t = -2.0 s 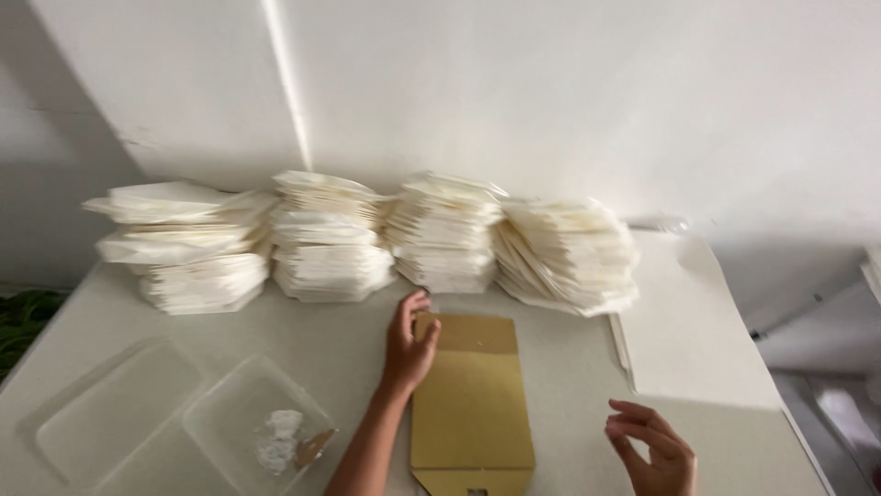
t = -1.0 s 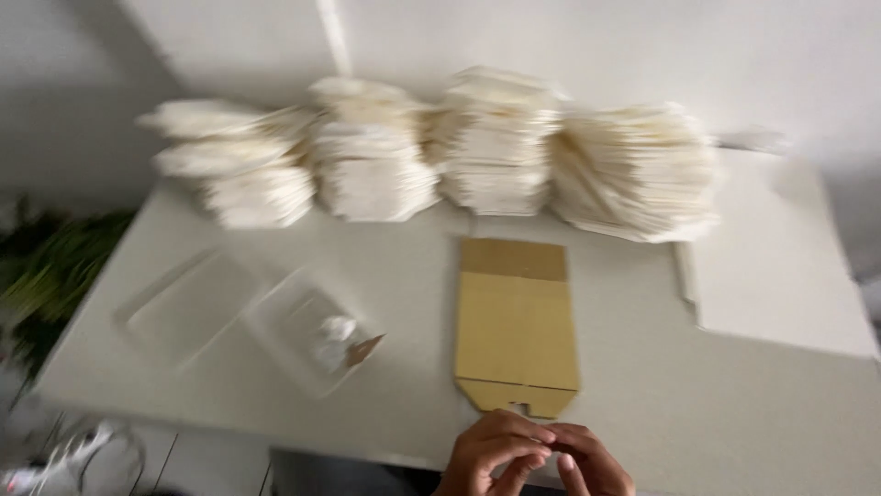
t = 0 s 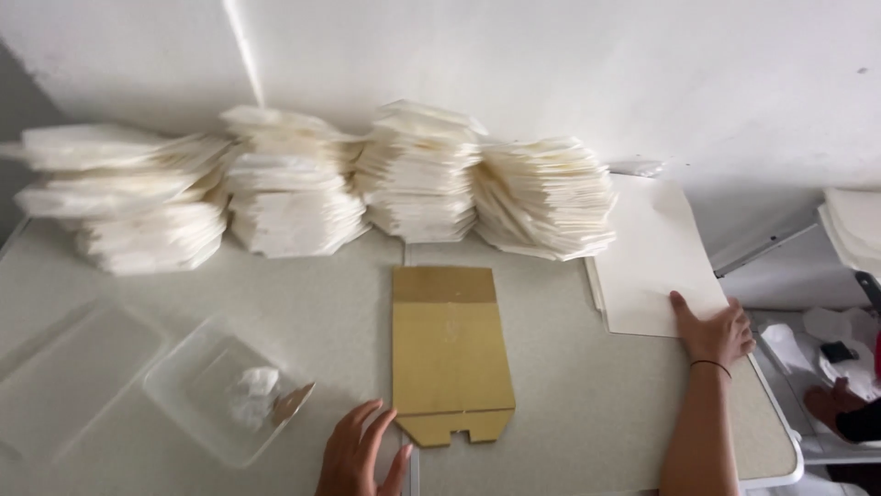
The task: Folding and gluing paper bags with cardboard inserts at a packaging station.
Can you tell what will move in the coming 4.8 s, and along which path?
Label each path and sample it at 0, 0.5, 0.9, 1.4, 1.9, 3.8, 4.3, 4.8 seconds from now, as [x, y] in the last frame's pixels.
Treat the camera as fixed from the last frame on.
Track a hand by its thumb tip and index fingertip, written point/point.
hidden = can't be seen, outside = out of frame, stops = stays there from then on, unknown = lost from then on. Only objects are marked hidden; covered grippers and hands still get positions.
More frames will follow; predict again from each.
white paper sheet: [655, 255] [655, 255] [655, 255] [655, 255] [664, 258] hidden hidden [501, 397]
left hand: [408, 445]/[392, 414] [403, 445]/[389, 413] [399, 444]/[387, 412] [398, 444]/[385, 413] [398, 444]/[385, 413] [423, 446]/[449, 420] [387, 409]/[396, 394] [384, 440]/[392, 446]
right hand: [671, 297]/[734, 302] [676, 299]/[728, 296] [595, 314]/[629, 271] [603, 313]/[625, 277] [610, 313]/[627, 280] unknown

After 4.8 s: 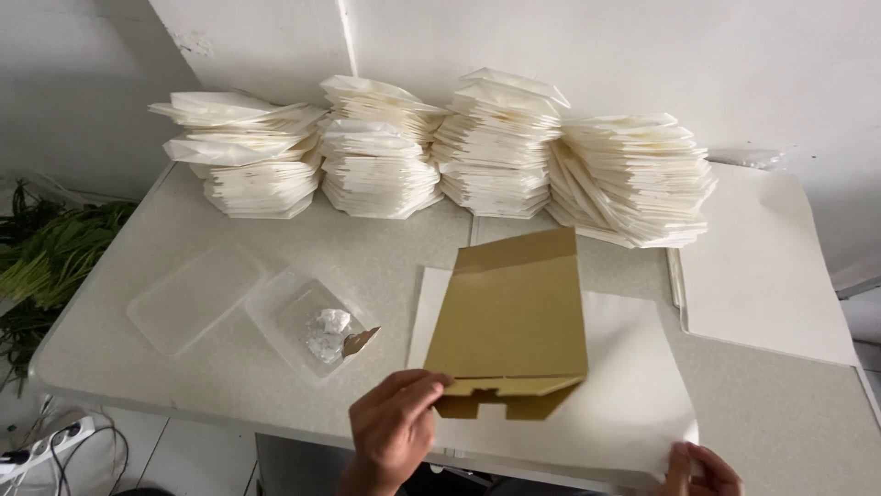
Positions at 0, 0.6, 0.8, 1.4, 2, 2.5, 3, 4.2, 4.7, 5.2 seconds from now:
white paper sheet: [551, 372] [495, 342] [491, 337] [501, 358] stops
left hand: [431, 380]/[437, 383] [475, 379]/[474, 396] [466, 366]/[468, 384] [460, 377]/[475, 381] [462, 395]/[448, 338] [466, 396]/[456, 340] [468, 398]/[460, 340] stops
right hand: [682, 444]/[696, 454] [573, 429]/[594, 372] [552, 416]/[583, 361] [565, 450]/[594, 393] [555, 406]/[547, 369] [561, 388]/[549, 370] [565, 395]/[551, 376] [550, 419]/[552, 387] stops

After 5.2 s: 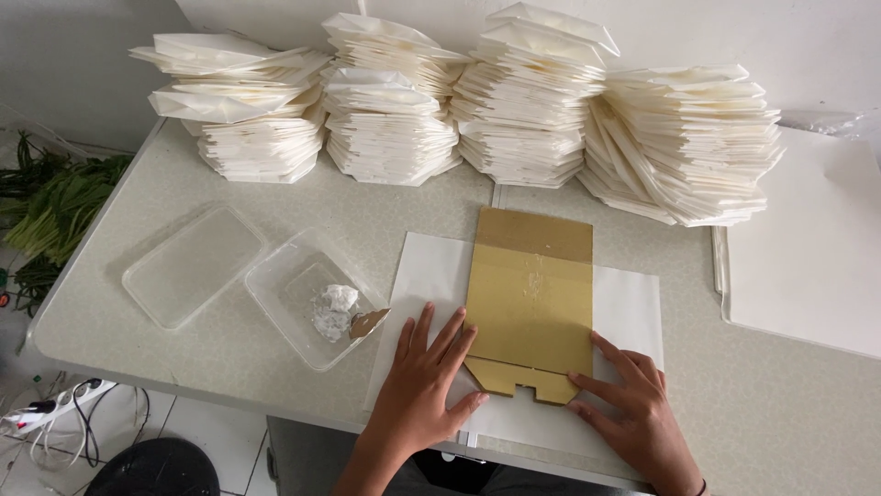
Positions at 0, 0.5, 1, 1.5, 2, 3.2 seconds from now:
left hand: [486, 394]/[474, 328] [486, 395]/[475, 330] [486, 396]/[477, 334] [485, 394]/[479, 332] [482, 377]/[480, 334] [479, 377]/[477, 335]

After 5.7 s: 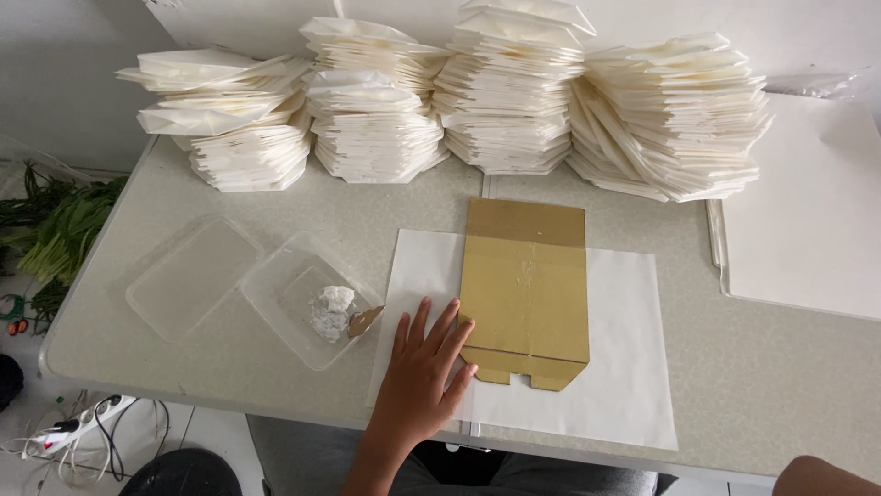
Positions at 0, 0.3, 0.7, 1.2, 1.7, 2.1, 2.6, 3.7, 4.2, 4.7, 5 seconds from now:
white paper sheet: [524, 333] [524, 333] [524, 333] [524, 333] [515, 336] [514, 333] [502, 333] [489, 328] [487, 333] [495, 337] [502, 337]
clear plastic glue tub with scraper: [310, 300] [310, 300] [310, 300] [310, 300] [310, 300] [310, 300] [310, 300] [310, 303] [292, 298] stops
left hand: [472, 364]/[473, 322] [471, 364]/[472, 321] [483, 385]/[486, 338] [488, 381]/[487, 354] [466, 356]/[483, 351] [468, 357]/[486, 349] [477, 362]/[488, 350] [450, 381]/[416, 332] [435, 352]/[393, 316] [431, 361]/[388, 320] [433, 374]/[382, 319]

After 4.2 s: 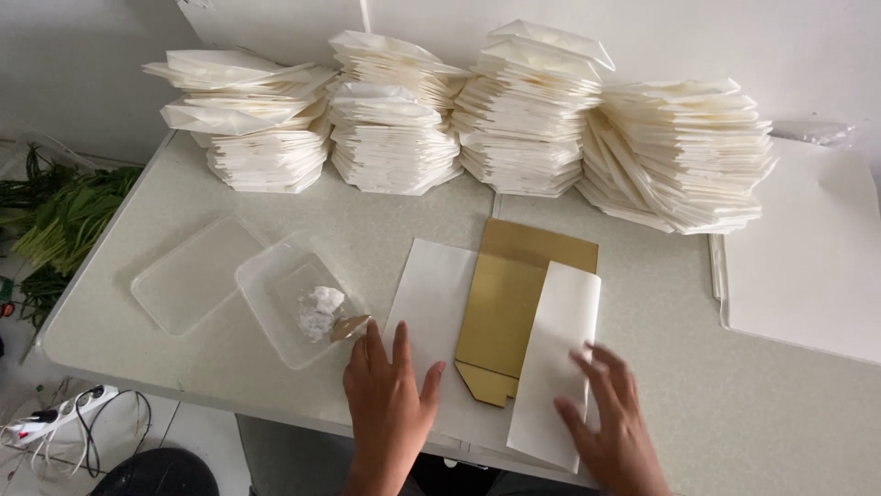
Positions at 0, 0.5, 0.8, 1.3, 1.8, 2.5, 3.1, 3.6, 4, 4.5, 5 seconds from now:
white paper sheet: [493, 347] [500, 352] [507, 352] [523, 359] stops
left hand: [440, 363]/[400, 324] [436, 371]/[395, 327] [438, 385]/[390, 326] [505, 432]/[509, 434] [508, 430]/[506, 439] [496, 445]/[511, 356] [500, 458]/[529, 393] [505, 452]/[529, 387] [502, 452]/[531, 394] [503, 455]/[532, 398] [489, 444]/[498, 386]
right hand: [557, 402]/[570, 355] [542, 378]/[545, 325] [540, 376]/[543, 326] [538, 377]/[545, 325] [544, 371]/[548, 320] [536, 366]/[542, 315] [541, 362]/[544, 313] [539, 357]/[542, 311] [540, 359]/[542, 311] [533, 352]/[517, 315] [532, 353]/[520, 316]

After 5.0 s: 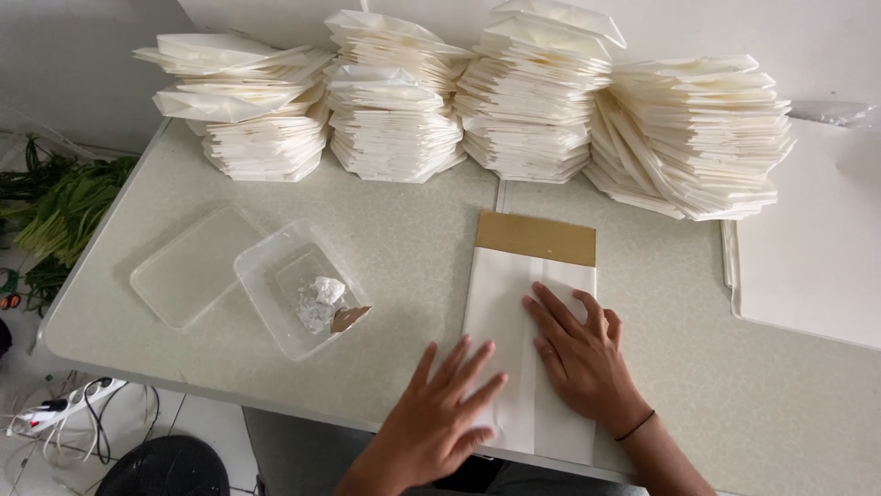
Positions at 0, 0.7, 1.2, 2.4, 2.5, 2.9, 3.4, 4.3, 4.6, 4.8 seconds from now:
white paper sheet: [527, 349] [527, 349] [527, 349] [527, 349] [527, 349] [527, 349] [527, 349] [523, 351] [536, 352] [553, 356]
left hand: [497, 432]/[506, 373] [494, 342]/[508, 299] [495, 343]/[508, 298] [502, 353]/[518, 300] stops
right hand: [540, 339]/[527, 302] [544, 339]/[524, 304] [541, 339]/[525, 304] [537, 323]/[557, 282] [531, 339]/[546, 291] [568, 462]/[567, 391] [546, 457]/[552, 420] [563, 441]/[544, 408] [625, 429]/[633, 421] [629, 440]/[636, 440]

